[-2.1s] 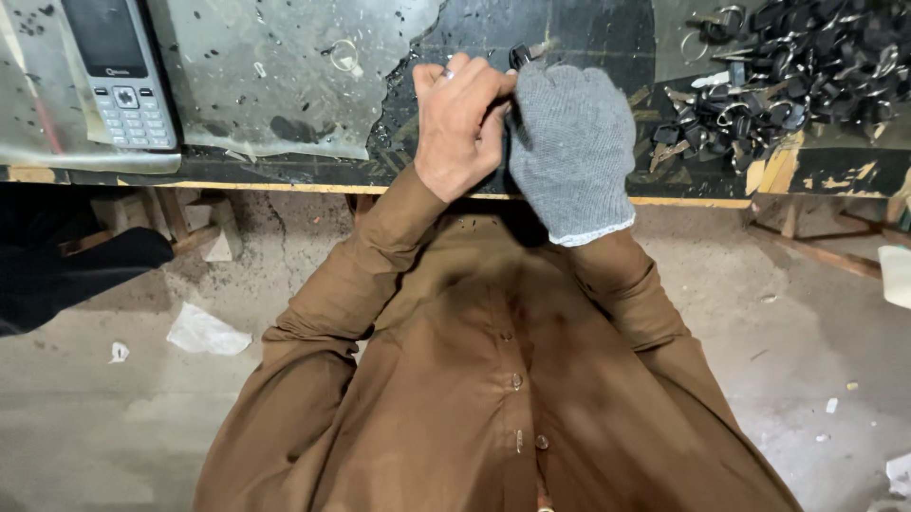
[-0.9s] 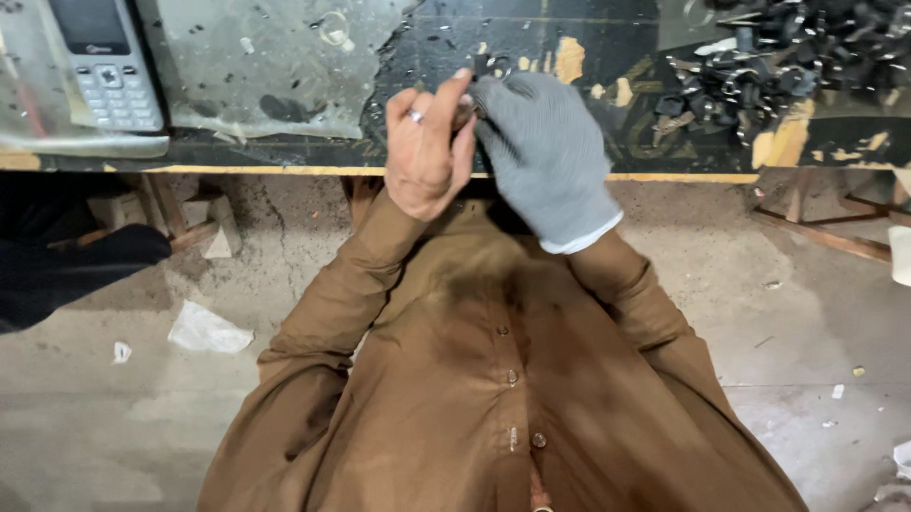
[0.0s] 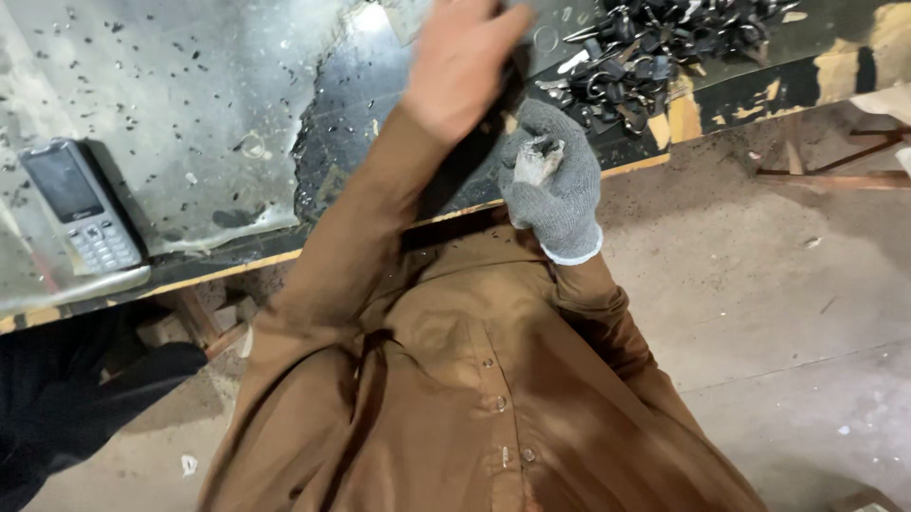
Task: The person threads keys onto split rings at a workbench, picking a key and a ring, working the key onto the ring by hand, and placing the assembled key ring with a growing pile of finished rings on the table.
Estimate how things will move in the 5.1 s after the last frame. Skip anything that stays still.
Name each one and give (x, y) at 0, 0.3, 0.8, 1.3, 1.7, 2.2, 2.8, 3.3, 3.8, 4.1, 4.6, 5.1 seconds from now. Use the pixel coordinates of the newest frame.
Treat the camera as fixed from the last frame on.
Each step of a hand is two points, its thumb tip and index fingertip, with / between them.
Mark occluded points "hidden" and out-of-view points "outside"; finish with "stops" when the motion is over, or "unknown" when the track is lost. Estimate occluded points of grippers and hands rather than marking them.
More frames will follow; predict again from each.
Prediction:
small blade tool with taped handle: (535, 159) (481, 197) (466, 169) (456, 144) (463, 145) (496, 150) (443, 154) (443, 151) (452, 156) (461, 160) (477, 167) (494, 174)
black-headed keys on a ring: hidden (391, 198) (432, 112) (427, 125) (428, 119) (424, 124) (418, 129) (418, 112) (456, 110) (449, 104) (433, 120) (438, 184)
left hand: (503, 46)/(518, 21) (386, 201)/(392, 177) (429, 139)/(423, 116) (420, 148)/(422, 134) (424, 140)/(422, 126) (455, 112)/(454, 86) (420, 150)/(416, 138) (417, 120)/(412, 101) (432, 144)/(405, 95) (432, 161)/(409, 109) (415, 158)/(398, 126) (420, 200)/(407, 159)
right hand: (510, 187)/(531, 115) (456, 220)/(457, 173) (464, 174)/(466, 154) (444, 151)/(442, 124) (455, 151)/(459, 121) (481, 148)/(496, 120) (442, 163)/(436, 129) (442, 162)/(436, 139) (451, 164)/(446, 137) (444, 153)/(435, 118) (439, 177)/(435, 144) (497, 147)/(486, 119)

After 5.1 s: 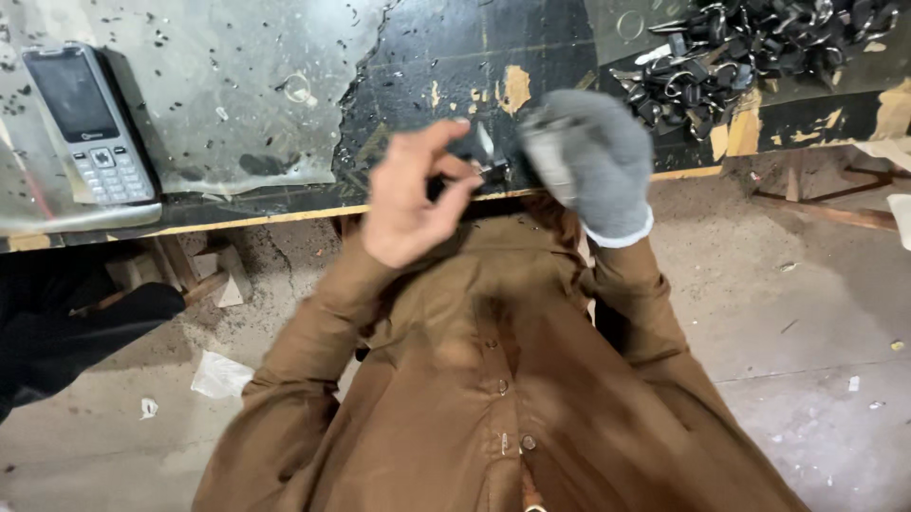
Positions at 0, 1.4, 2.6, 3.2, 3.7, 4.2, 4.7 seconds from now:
small blade tool with taped handle: (547, 159) (541, 112) (483, 100) (537, 169) (572, 118) (503, 123) (509, 128)
black-headed keys on a ring: hidden (501, 87) (476, 73) (472, 135) (474, 112) (476, 93) (476, 93)
left hand: (455, 173)/(455, 128) (475, 104)/(478, 75) (455, 101)/(460, 80) (445, 144)/(458, 115) (478, 161)/(496, 135) (464, 130)/(474, 108) (461, 120)/(456, 93)
right hand: (556, 130)/(548, 99) (520, 116)/(559, 67) (478, 120)/(483, 69) (513, 185)/(529, 127) (528, 125)/(567, 63) (501, 135)/(508, 90) (498, 131)/(502, 94)

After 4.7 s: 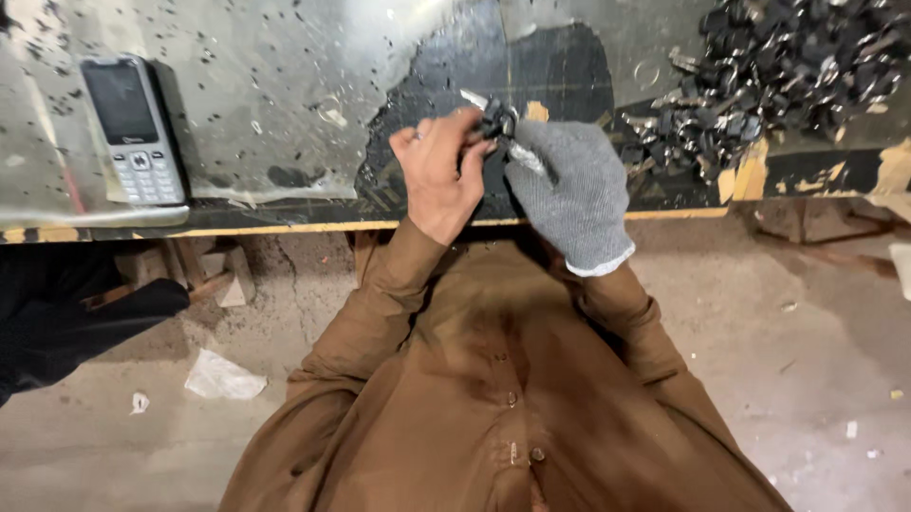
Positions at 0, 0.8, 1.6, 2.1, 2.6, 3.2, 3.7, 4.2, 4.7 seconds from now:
small blade tool with taped handle: (525, 158) hidden hidden hidden hidden (528, 225) (558, 277) (562, 152) hidden
black-headed keys on a ring: (495, 122) (494, 112) (503, 113) (490, 129) (477, 121) (447, 109) hidden hidden hidden
black-headed keys on a ring: hidden hidden hidden hidden hidden hidden (591, 111) (528, 149) (514, 121)
left hand: (479, 146)/(477, 121) (483, 152)/(489, 141) (481, 164)/(479, 123) (465, 163)/(458, 125) (457, 171)/(455, 141) (418, 108)/(403, 87) (568, 132)/(598, 77) (496, 176)/(524, 151) (483, 153)/(495, 143)
right hand: (515, 160)/(521, 126) (499, 152)/(506, 133) (499, 165)/(498, 138) (485, 191)/(485, 159) (477, 176)/(472, 140) (511, 206)/(535, 156) (520, 314)/(535, 235) (546, 154)/(564, 132) (511, 164)/(516, 140)

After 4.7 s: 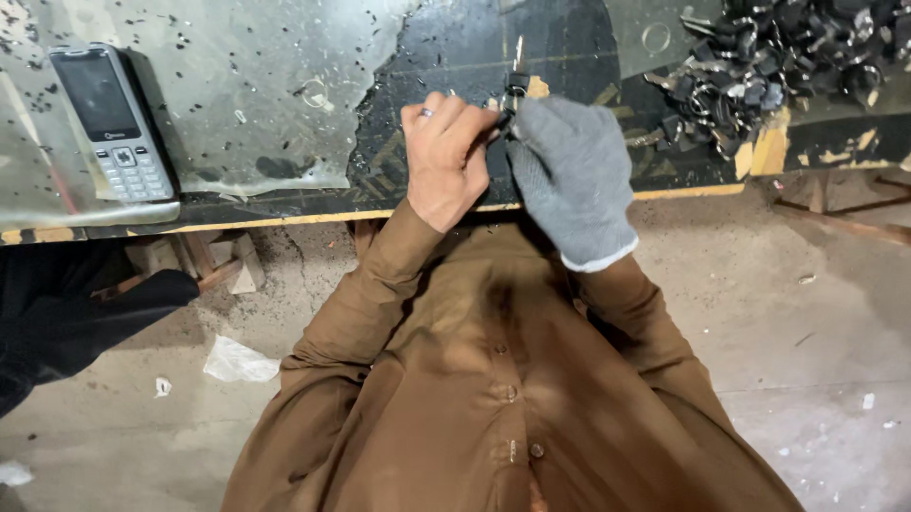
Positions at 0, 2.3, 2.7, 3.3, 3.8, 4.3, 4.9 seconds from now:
small blade tool with taped handle: hidden (622, 139) (558, 175) hidden hidden (544, 156) (567, 175)
black-headed keys on a ring: hidden hidden (517, 170) (495, 93) (496, 85) (484, 93) (515, 172)
left hand: (482, 133)/(494, 122) outside (502, 189)/(520, 164) (476, 131)/(491, 115) (467, 125)/(488, 92) (463, 129)/(460, 101) (499, 168)/(503, 142)
right hand: (510, 144)/(514, 118) (577, 149)/(631, 91) (535, 159)/(540, 127) (512, 146)/(513, 106) (505, 146)/(505, 116) (550, 132)/(540, 103) (527, 188)/(571, 92)

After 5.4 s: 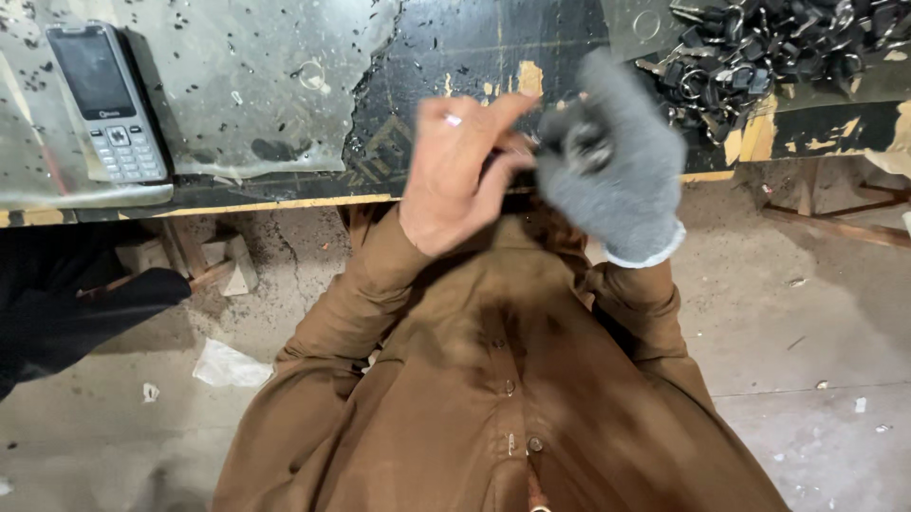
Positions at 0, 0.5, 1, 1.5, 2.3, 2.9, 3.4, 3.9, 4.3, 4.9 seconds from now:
small blade tool with taped handle: (585, 146) (592, 90) (509, 126) (516, 123) hidden hidden (597, 144) (587, 150) (550, 137) hidden
black-headed keys on a ring: (530, 144) (508, 94) (485, 92) (489, 88) (499, 74) (474, 93) hidden hidden hidden hidden
black-headed keys on a ring: hidden hidden hidden hidden hidden hidden hidden hidden (515, 128) (494, 94)
left hand: (516, 151)/(518, 89) (491, 138)/(502, 114) (468, 125)/(475, 108) (476, 114)/(479, 101) (470, 118)/(461, 72) (461, 142)/(454, 97) unknown
right hand: (539, 169)/(581, 85) (541, 99)/(597, 29) (503, 140)/(510, 100) (502, 129)/(510, 98) (490, 124)/(483, 90) (502, 135)/(485, 106) (565, 167)/(621, 89) (540, 171)/(589, 102) (517, 133)/(528, 105) (497, 130)/(499, 101)

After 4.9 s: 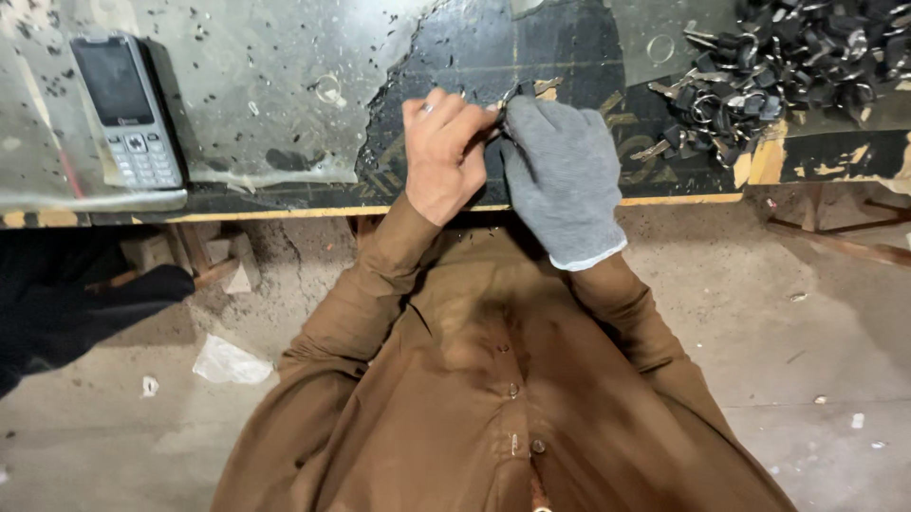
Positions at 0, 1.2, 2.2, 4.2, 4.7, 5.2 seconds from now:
small blade tool with taped handle: hidden (572, 174) (521, 128) (605, 169) stops
black-headed keys on a ring: (505, 108) (512, 197) (499, 91) hidden hidden hidden
left hand: (478, 133)/(491, 121) (515, 213)/(509, 181) (482, 121)/(487, 103) unknown
right hand: (508, 145)/(511, 117) (533, 180)/(575, 121) (507, 133)/(512, 105) (563, 188)/(617, 122) stops

